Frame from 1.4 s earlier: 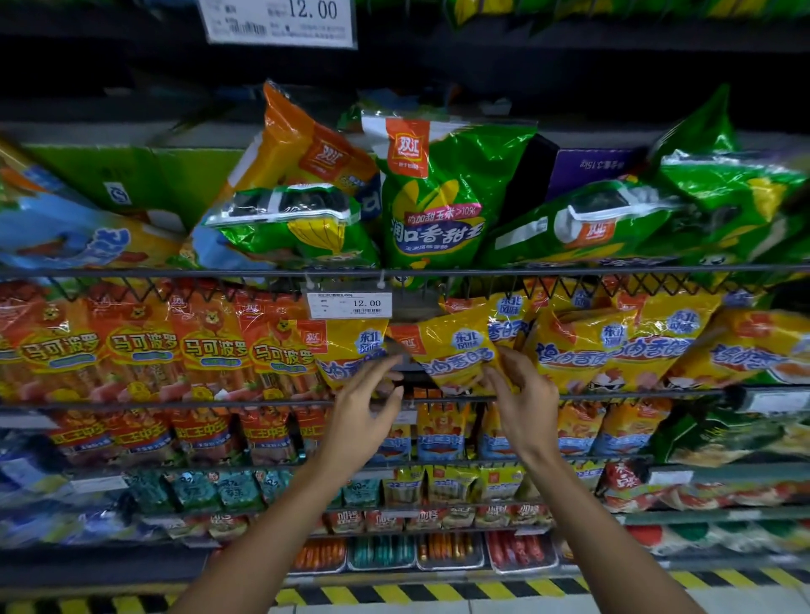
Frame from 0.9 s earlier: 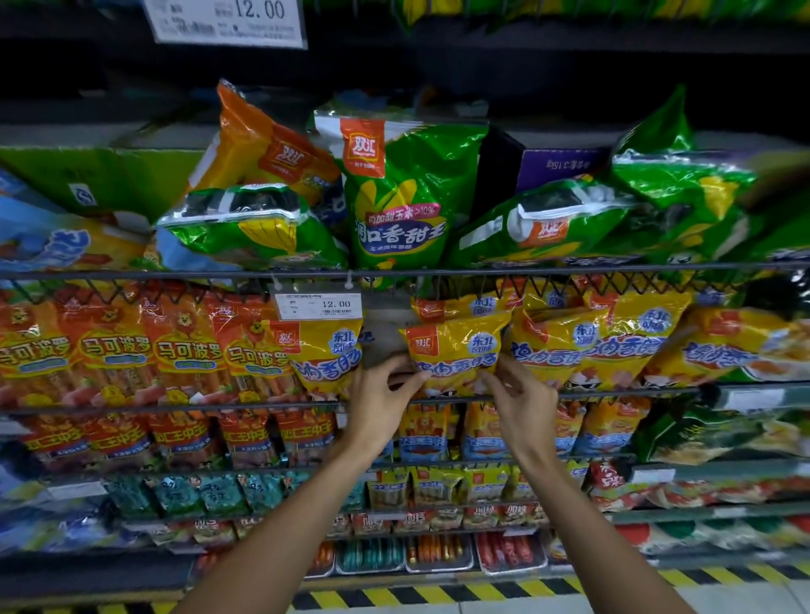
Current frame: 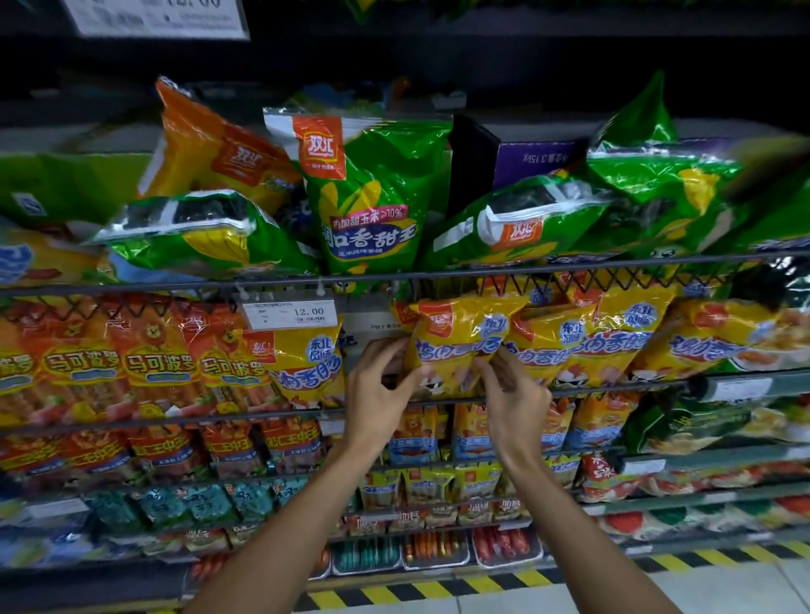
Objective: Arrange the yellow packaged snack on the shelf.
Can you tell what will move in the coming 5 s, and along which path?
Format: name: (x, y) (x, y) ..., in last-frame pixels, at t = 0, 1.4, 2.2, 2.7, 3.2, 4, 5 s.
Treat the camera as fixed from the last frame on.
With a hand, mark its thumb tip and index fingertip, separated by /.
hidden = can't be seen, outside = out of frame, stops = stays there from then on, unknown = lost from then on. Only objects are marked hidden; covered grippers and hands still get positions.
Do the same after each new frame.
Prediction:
yellow snack pack: (304, 365) (304, 365) (322, 360) (382, 359) (373, 352) (360, 350) (365, 341)
left hand: (430, 367)/(412, 341) (394, 387)/(384, 357) (296, 392)/(272, 353) (356, 385)/(341, 357) (353, 382)/(343, 361) (344, 365)/(341, 359) (354, 416)/(362, 368)
right hand: (479, 364)/(476, 361) (484, 382)/(497, 362) (330, 377)/(327, 379) (386, 377)/(404, 401) (387, 380)/(401, 368) (381, 379)/(398, 346) (359, 417)/(378, 367)

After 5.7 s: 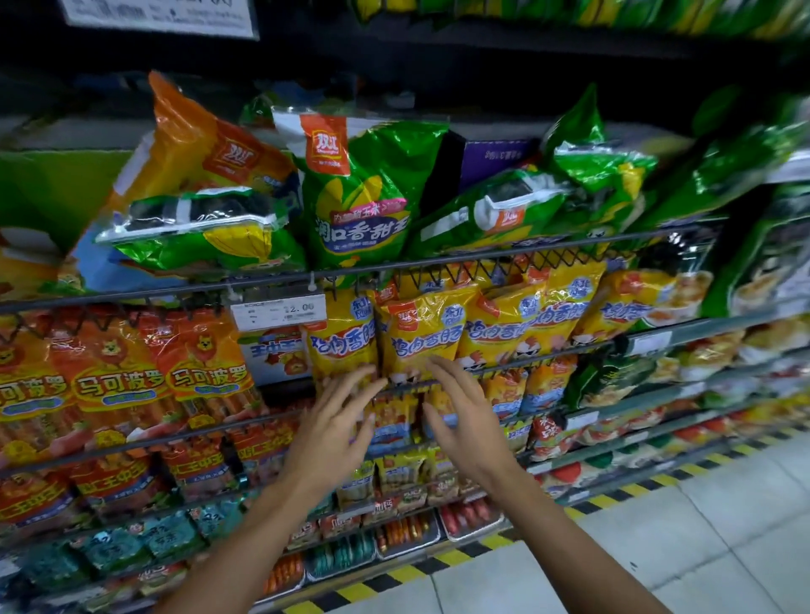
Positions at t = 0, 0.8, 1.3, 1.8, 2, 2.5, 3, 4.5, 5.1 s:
yellow snack pack: (557, 306) (594, 305) (602, 304) (611, 307) (634, 299) (629, 295) (615, 300) (685, 287) (685, 287)
left hand: (370, 413)/(382, 376) (536, 359)/(535, 322) (536, 346)/(526, 311) (546, 334)/(525, 311) (558, 327)/(537, 301) (566, 323)/(535, 306) (531, 341)/(524, 319) (611, 316)/(597, 305) (605, 320)/(595, 305)
right hand: (424, 401)/(423, 361) (573, 326)/(578, 301) (580, 322)/(578, 332) (586, 330)/(580, 325) (606, 317)/(588, 320) (589, 315)/(579, 314) (575, 317)/(567, 312) (634, 320)/(646, 326) (629, 318)/(624, 315)

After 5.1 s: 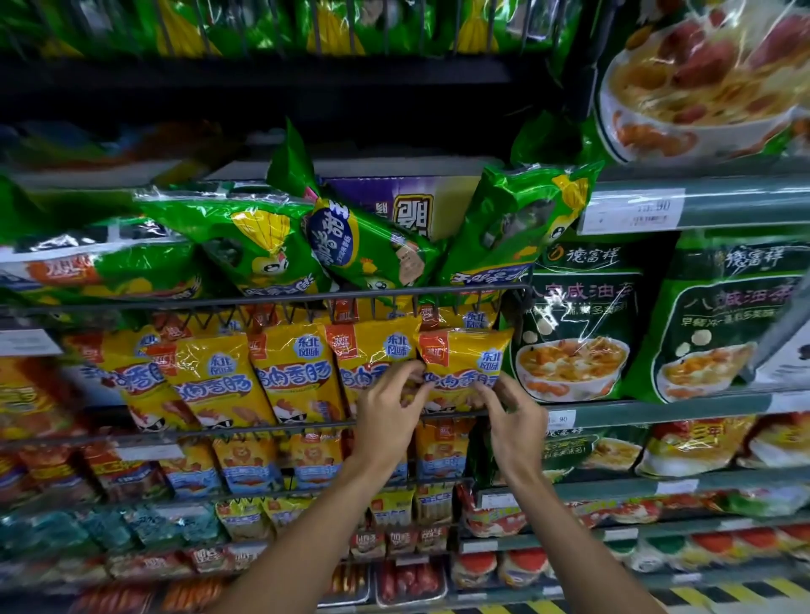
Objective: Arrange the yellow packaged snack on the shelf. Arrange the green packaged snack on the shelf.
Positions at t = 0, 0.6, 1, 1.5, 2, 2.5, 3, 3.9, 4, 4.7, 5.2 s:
green snack pack: (516, 224) (516, 224) (516, 224) (516, 224) (488, 206) (457, 185) (445, 154) (582, 139) (527, 171) (510, 165) (502, 173)
left hand: (433, 388)/(424, 368) (437, 417)/(446, 378) (434, 415)/(441, 379) (478, 280)/(449, 186) (499, 234)/(446, 157) (463, 183)/(413, 160) (422, 151)/(369, 130) (517, 208)/(491, 127) (534, 219)/(517, 158) (511, 195)/(476, 134) (504, 204)/(474, 156)
right hand: (475, 389)/(475, 384) (476, 384)/(484, 388) (504, 393)/(504, 368) (528, 270)/(558, 233) (487, 278)/(518, 225) (509, 291)/(501, 278) (512, 216)/(458, 220) (610, 125)/(620, 94) (538, 163)/(567, 107) (527, 211)/(566, 149) (524, 217)/(562, 155)

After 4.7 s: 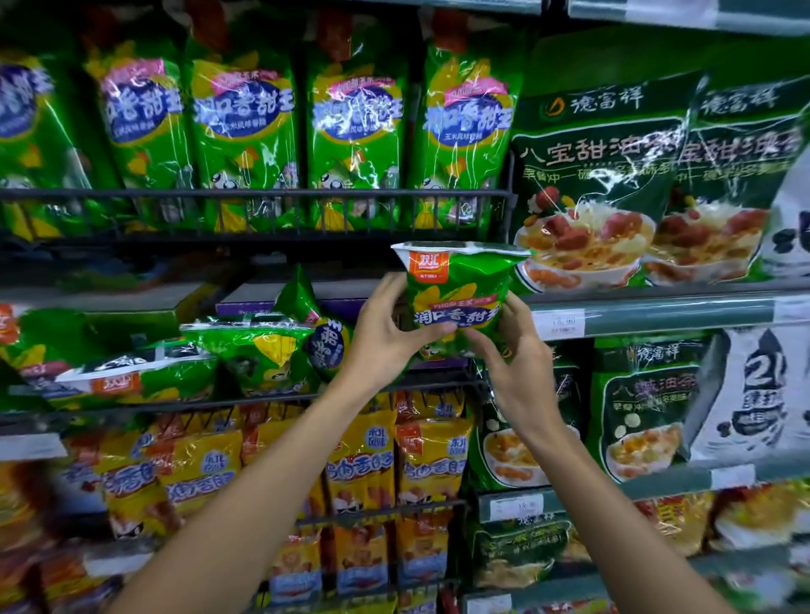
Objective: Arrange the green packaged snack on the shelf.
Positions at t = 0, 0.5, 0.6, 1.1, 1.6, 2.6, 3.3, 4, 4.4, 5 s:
green snack pack: (456, 297) (451, 302) (450, 305) (451, 324) stops
green snack pack: (319, 335) (319, 335) (319, 335) (319, 335) (319, 335) (319, 335) (319, 335) (339, 334) (363, 312) (368, 325)
left hand: (456, 319)/(431, 276) (453, 325)/(430, 291) (450, 328)/(426, 288) (447, 328)/(415, 313) (431, 364)/(423, 310) (436, 370)/(436, 321) (402, 405)/(406, 360) (328, 407)/(314, 362) (362, 381)/(328, 322) (364, 381)/(334, 336)
right hand: (470, 329)/(493, 287) (470, 332)/(492, 290) (463, 336)/(482, 299) (464, 349)/(478, 316) (462, 358)/(480, 326) (465, 350)/(478, 325) (469, 383)/(488, 349) (346, 362)/(371, 317) (368, 337)/(401, 308) (376, 352)/(397, 333)

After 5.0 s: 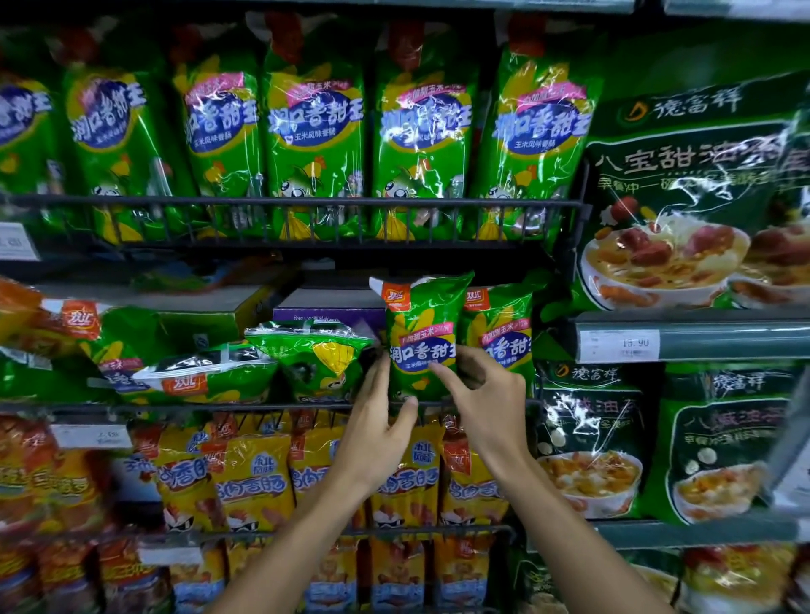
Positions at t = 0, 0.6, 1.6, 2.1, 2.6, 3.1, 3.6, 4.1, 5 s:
green snack pack: (316, 361) (316, 361) (316, 361) (316, 361) (319, 358) (338, 324) (420, 336) (373, 347) (356, 333)
left hand: (416, 395)/(386, 346) (439, 403)/(436, 342) (460, 397)/(456, 340) (353, 448)/(363, 411) (281, 436)/(290, 391) (287, 428)/(299, 391) (387, 372)/(366, 342) (375, 351)/(353, 290) (342, 373)/(305, 324)
right hand: (431, 365)/(451, 346) (447, 382)/(461, 339) (471, 381)/(490, 333) (415, 413)/(427, 358) (300, 390)/(359, 359) (348, 352)/(369, 360) (450, 363)/(432, 363) (397, 386)/(446, 299) (349, 351)/(383, 353)

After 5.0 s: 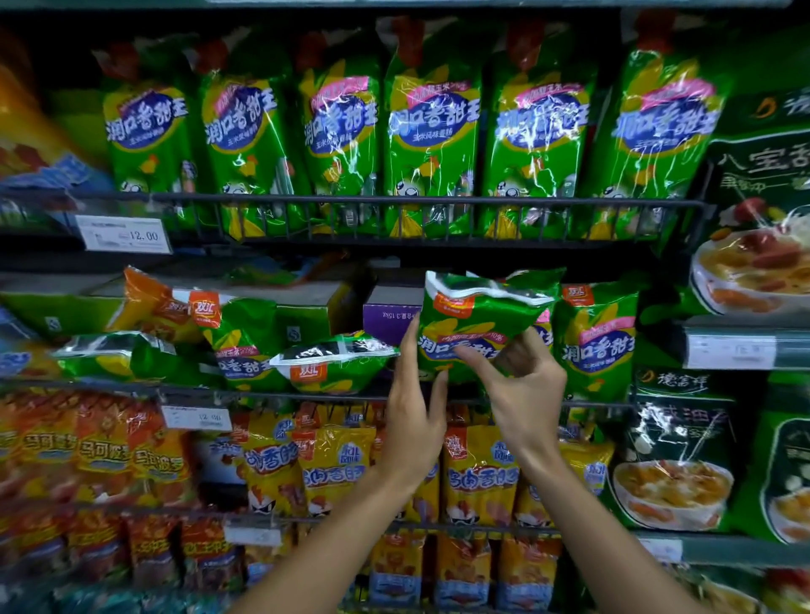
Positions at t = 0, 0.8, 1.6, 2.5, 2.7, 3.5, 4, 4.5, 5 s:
green snack pack: (478, 329) (440, 336) (441, 333) (414, 321) stops
green snack pack: (332, 365) (332, 365) (332, 365) (333, 363) (334, 362) (335, 306) (354, 315) (351, 318) (346, 326)
left hand: (447, 369)/(416, 319) (428, 376)/(401, 335) (426, 373)/(407, 329) (299, 431)/(276, 378) (301, 418)/(273, 359) (313, 370)/(282, 306) (341, 361)/(318, 297) (345, 360)/(329, 303) (340, 371)/(322, 314)
right hand: (460, 347)/(489, 350) (451, 377)/(483, 332) (460, 367)/(474, 342) (355, 414)/(390, 344) (335, 403)/(376, 347) (351, 333)/(365, 318) (370, 327)/(404, 301) (374, 363)/(391, 321) (358, 390)/(377, 350)

